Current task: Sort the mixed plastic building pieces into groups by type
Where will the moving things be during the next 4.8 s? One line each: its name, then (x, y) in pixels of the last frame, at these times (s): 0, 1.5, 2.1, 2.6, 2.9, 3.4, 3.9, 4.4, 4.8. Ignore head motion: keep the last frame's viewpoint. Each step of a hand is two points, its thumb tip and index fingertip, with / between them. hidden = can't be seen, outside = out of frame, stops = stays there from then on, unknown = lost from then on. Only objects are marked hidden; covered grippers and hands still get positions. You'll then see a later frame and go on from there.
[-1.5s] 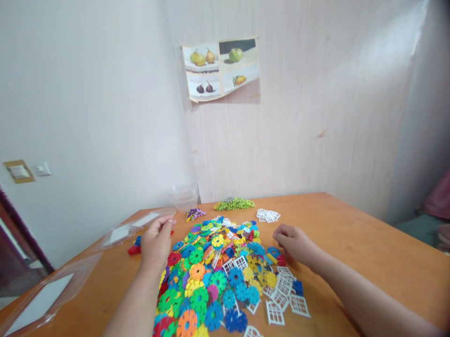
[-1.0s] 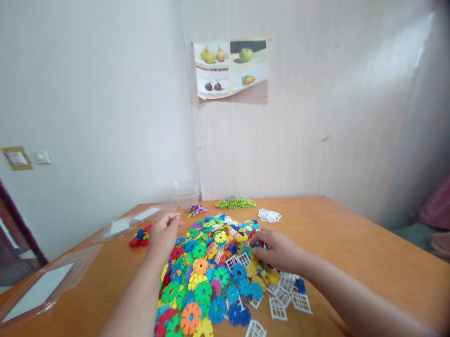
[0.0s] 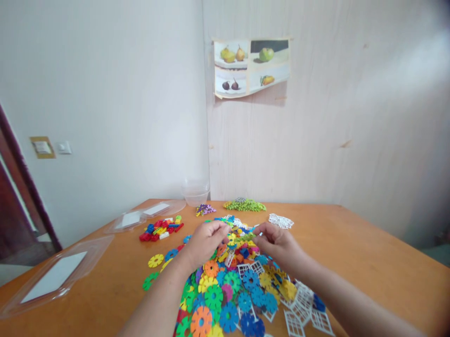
lime green plastic branch piece: (247, 233) (205, 209) (187, 211) (183, 211) (199, 206) (200, 208) (200, 208) hidden hidden
left hand: (230, 228)/(233, 235) (185, 215)/(186, 218) (193, 216)/(191, 216) (187, 217)/(185, 217) (182, 214)/(182, 216) (183, 215)/(183, 217) (184, 214)/(184, 217) (196, 215)/(196, 218) (204, 217)/(203, 222)
right hand: (254, 239)/(255, 239) (213, 204)/(215, 204) (189, 209)/(190, 209) (194, 211)/(194, 211) (210, 209)/(211, 207) (208, 210)/(209, 206) unknown

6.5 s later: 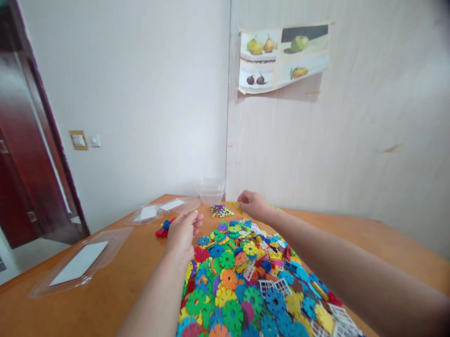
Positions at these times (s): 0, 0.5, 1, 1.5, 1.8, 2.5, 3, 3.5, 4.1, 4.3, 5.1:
yellow plastic lattice piece: (233, 207) (220, 212) (224, 215) stops
purple plastic lattice piece: hidden hidden hidden hidden hidden hidden (253, 260) (258, 249) (255, 236) (255, 241) (247, 239)
orange plastic lattice piece: hidden hidden hidden hidden hidden hidden hidden (253, 257) (252, 260) (259, 276) (259, 276)
left hand: (200, 211)/(197, 213) (198, 211)/(197, 215) (202, 211)/(201, 216) (215, 215)/(214, 220) (219, 217)/(218, 222) (220, 218)/(218, 223) (226, 222)/(225, 227) (242, 231)/(240, 239) (249, 246)/(248, 235) (250, 242)/(248, 233) (242, 233)/(241, 234)
right hand: (241, 207)/(239, 205) (224, 212)/(224, 208) (227, 209)/(225, 208) (251, 244)/(254, 248) (273, 296)/(272, 283) (271, 298)/(270, 279) (266, 262)/(269, 268) (261, 241)/(264, 250) (261, 232)/(264, 245) (261, 233)/(264, 246) (260, 233)/(256, 238)

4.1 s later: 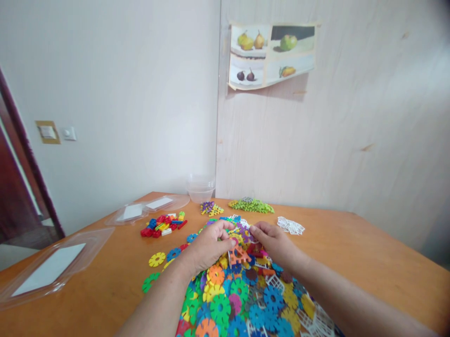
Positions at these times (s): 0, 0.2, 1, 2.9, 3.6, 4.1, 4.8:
purple plastic lattice piece: (243, 231) (243, 236) (236, 234) hidden (203, 212) stops
orange plastic lattice piece: (240, 255) (246, 269) (246, 269) (246, 269) (246, 269) (249, 270) (222, 210)
left hand: (238, 241)/(236, 231) (238, 237)/(237, 229) (231, 229)/(230, 230) (188, 211)/(188, 212) (193, 212)/(192, 213) (194, 212)/(193, 213) (185, 213)/(185, 214)
right hand: (249, 227)/(252, 239) (249, 228)/(252, 241) (248, 228)/(244, 233) unknown

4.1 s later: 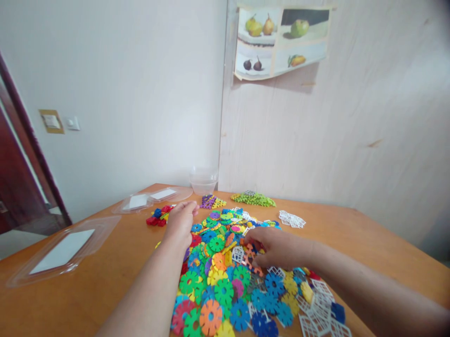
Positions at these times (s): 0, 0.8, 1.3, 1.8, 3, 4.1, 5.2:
orange plastic lattice piece: (252, 257) (227, 202) (213, 196) (208, 200) stops
yellow plastic lattice piece: hidden hidden hidden hidden (223, 226) (214, 201) (213, 206)
left hand: (198, 203)/(197, 204) (189, 203)/(190, 205) stops
right hand: (258, 264)/(246, 247) (231, 201)/(233, 200) (212, 188)/(214, 188) (215, 191)/(217, 191) (237, 220)/(240, 221) (216, 197)/(218, 197) (211, 205)/(213, 203)

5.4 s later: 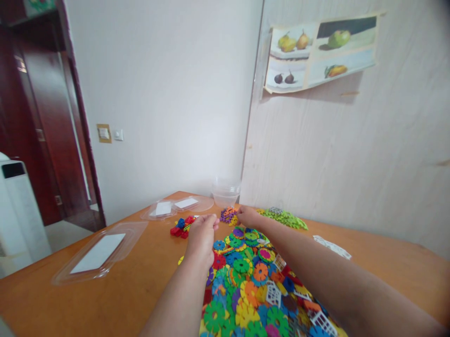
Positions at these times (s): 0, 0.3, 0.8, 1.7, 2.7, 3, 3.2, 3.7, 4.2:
left hand: (217, 215)/(217, 218) (217, 215)/(217, 218) (224, 217)/(223, 218) (240, 228)/(236, 229) (263, 245)/(259, 245) (266, 248)/(262, 249) (266, 248)/(261, 250) (272, 254)/(269, 254) (290, 262)/(290, 261)
right hand: (233, 217)/(235, 214) (235, 219)/(236, 217) (267, 228)/(264, 228) (346, 330)/(322, 292) (331, 304)/(316, 289) outside/(318, 330) outside/(301, 336) outside/(289, 324) (309, 290)/(303, 302)

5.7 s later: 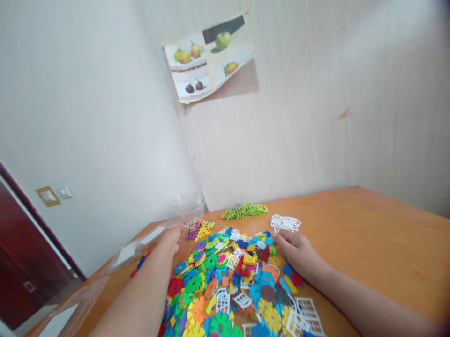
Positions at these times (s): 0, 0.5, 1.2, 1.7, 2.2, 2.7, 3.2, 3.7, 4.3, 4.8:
blue plastic flower disc: hidden hidden hidden hidden hidden hidden hidden (242, 275) (243, 277) (233, 266)

